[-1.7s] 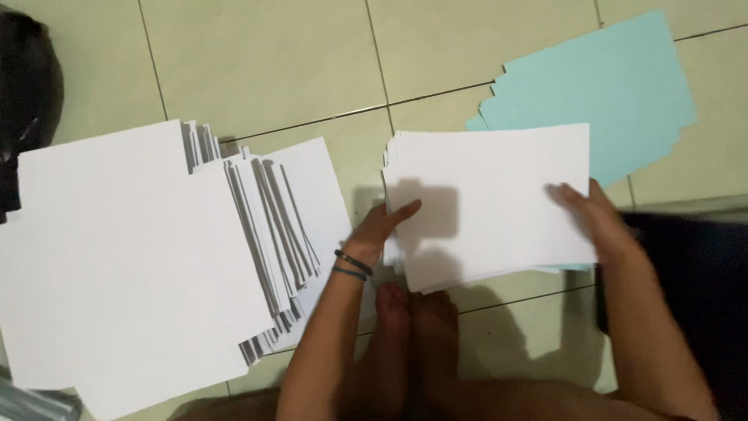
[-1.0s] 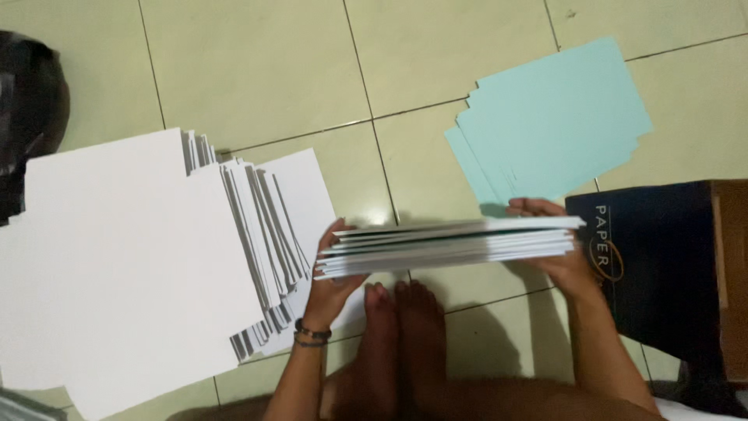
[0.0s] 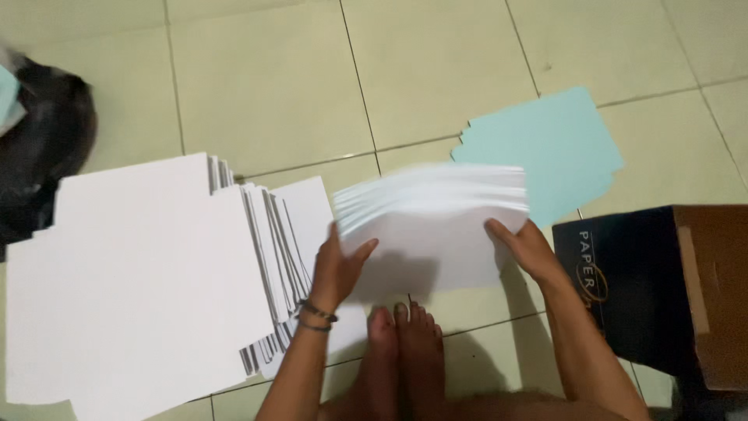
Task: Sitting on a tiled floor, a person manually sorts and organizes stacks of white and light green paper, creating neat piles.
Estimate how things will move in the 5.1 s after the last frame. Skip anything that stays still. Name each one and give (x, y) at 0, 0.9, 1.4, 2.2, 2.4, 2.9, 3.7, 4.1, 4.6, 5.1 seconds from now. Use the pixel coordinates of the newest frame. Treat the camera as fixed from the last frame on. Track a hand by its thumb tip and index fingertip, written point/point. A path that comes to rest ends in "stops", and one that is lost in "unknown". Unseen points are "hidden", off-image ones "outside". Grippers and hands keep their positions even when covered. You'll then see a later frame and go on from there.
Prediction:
thick stack of white paper: (430, 232) (450, 244) (424, 215) (425, 206) (440, 250) (458, 225) (429, 250) (439, 242) (420, 218) (428, 248)
left hand: (383, 248)/(337, 230) (383, 280)/(351, 245) (388, 231)/(358, 217) (367, 230)/(345, 219) (359, 302)/(341, 251) (368, 289)/(357, 237) (368, 293)/(342, 247) (368, 285)/(345, 248) (361, 246)/(342, 228) (366, 290)/(343, 267)
right hand: (488, 228)/(496, 217) (499, 263)/(512, 247) (469, 208)/(474, 198) (484, 221)/(492, 221) (498, 278)/(499, 262) (529, 247)/(522, 245) (483, 268)/(487, 240) (497, 262)/(501, 245) (476, 222)/(486, 211) (485, 264)/(496, 240)

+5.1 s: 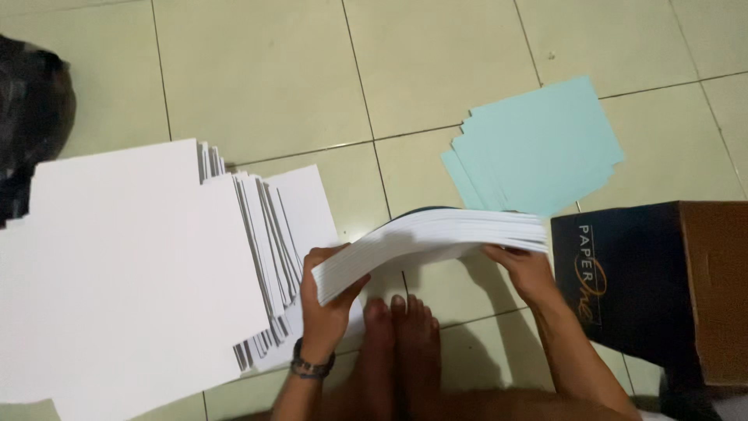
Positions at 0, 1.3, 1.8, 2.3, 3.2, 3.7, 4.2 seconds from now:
thick stack of white paper: (430, 239) (422, 238) (421, 237) (420, 231) (425, 240) (420, 245) (432, 265)
left hand: (367, 282)/(344, 259) (362, 289)/(338, 255) (360, 299)/(333, 255) (337, 266)/(323, 235) (362, 275)/(339, 257) (361, 278)/(324, 238) (366, 313)/(341, 278)
right hand: (487, 255)/(498, 230) (522, 205)/(519, 189) (514, 211)/(516, 189) (515, 215)/(503, 188) (490, 253)/(493, 240) (470, 255)/(484, 210) (477, 273)/(483, 237)

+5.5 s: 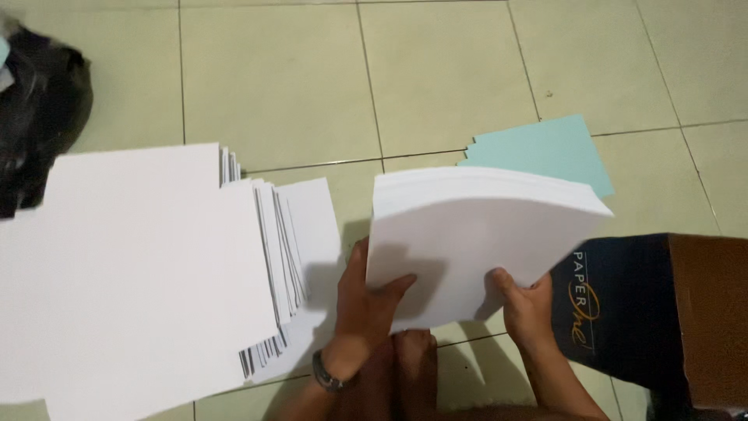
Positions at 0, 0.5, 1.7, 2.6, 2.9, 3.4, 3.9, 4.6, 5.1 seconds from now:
thick stack of white paper: (467, 243) (458, 269) (440, 198) (295, 83) (301, 77) (304, 64) stops
left hand: (416, 283)/(384, 243) (391, 288)/(378, 256) (408, 243)/(383, 219) (271, 100)/(245, 114) (270, 86)/(244, 95) (237, 41)/(224, 8) (163, 267)/(159, 250) (160, 342)/(165, 322) (115, 369)/(89, 364)
right hand: (499, 284)/(513, 270) (467, 288)/(476, 255) (468, 230)/(478, 208) (333, 93)/(346, 95) (335, 81)/(354, 92) (343, 76)/(338, 82) (318, 115)/(312, 120) (150, 222)/(187, 216) (136, 255)/(146, 241)

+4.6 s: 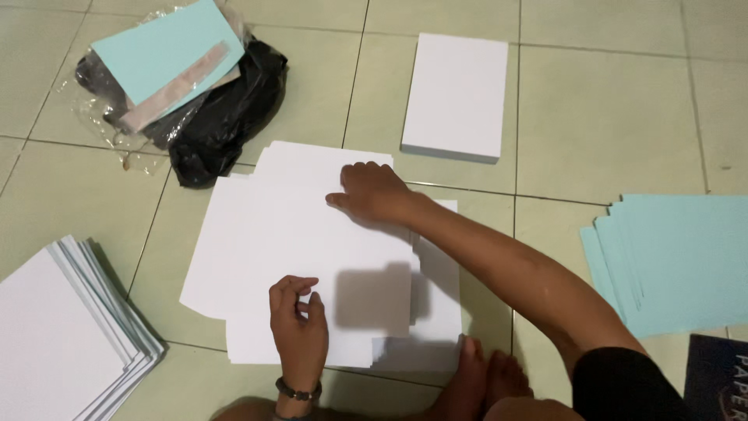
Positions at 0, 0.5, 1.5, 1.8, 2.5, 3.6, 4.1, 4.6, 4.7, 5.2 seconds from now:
thin bundle of white paper: (302, 257) (299, 264) (559, 302) (570, 292) (453, 262) (528, 317) (529, 301) (596, 324) (597, 317) (558, 276)
light green paper sheet: (695, 257) (695, 257) (695, 257) (695, 257) (705, 242) (584, 263) (579, 243) (577, 313) hidden hidden
left hand: (313, 305)/(321, 290) (286, 316)/(272, 305) (537, 291)/(525, 283) (518, 297)/(511, 286) (433, 304)/(422, 315) (479, 336)/(477, 314) (485, 320)/(486, 297) (508, 318)/(510, 304) (510, 317)/(506, 306) (500, 298)/(480, 284)
right hand: (331, 205)/(361, 208) (326, 230)/(330, 221) (599, 322)/(608, 307) (594, 313)/(586, 308) (636, 265)/(656, 248) (625, 329)/(631, 322) (591, 323)/(596, 314) (625, 337)/(642, 314) (621, 336)/(635, 319) (566, 319)/(575, 300)

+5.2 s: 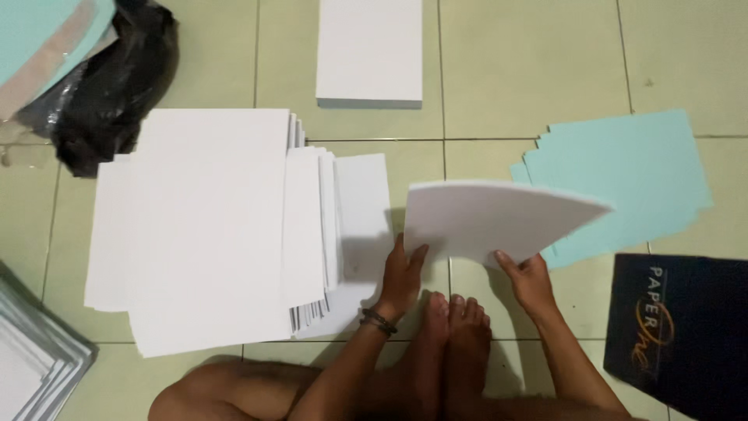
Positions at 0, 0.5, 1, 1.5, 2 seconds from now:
thin bundle of white paper: (491, 220) (472, 220) (461, 222) stops
thin bundle of white paper: (213, 226) (213, 226) (213, 226) (194, 221) (275, 242)
left hand: (429, 251)/(414, 239) (303, 288)/(301, 268) (289, 292)/(244, 251) (195, 292)/(213, 268) (278, 305)/(233, 276)
right hand: (500, 262)/(510, 241) (496, 257)/(520, 248) (477, 252)/(479, 232) (323, 265)/(303, 259) (336, 255)/(323, 232)

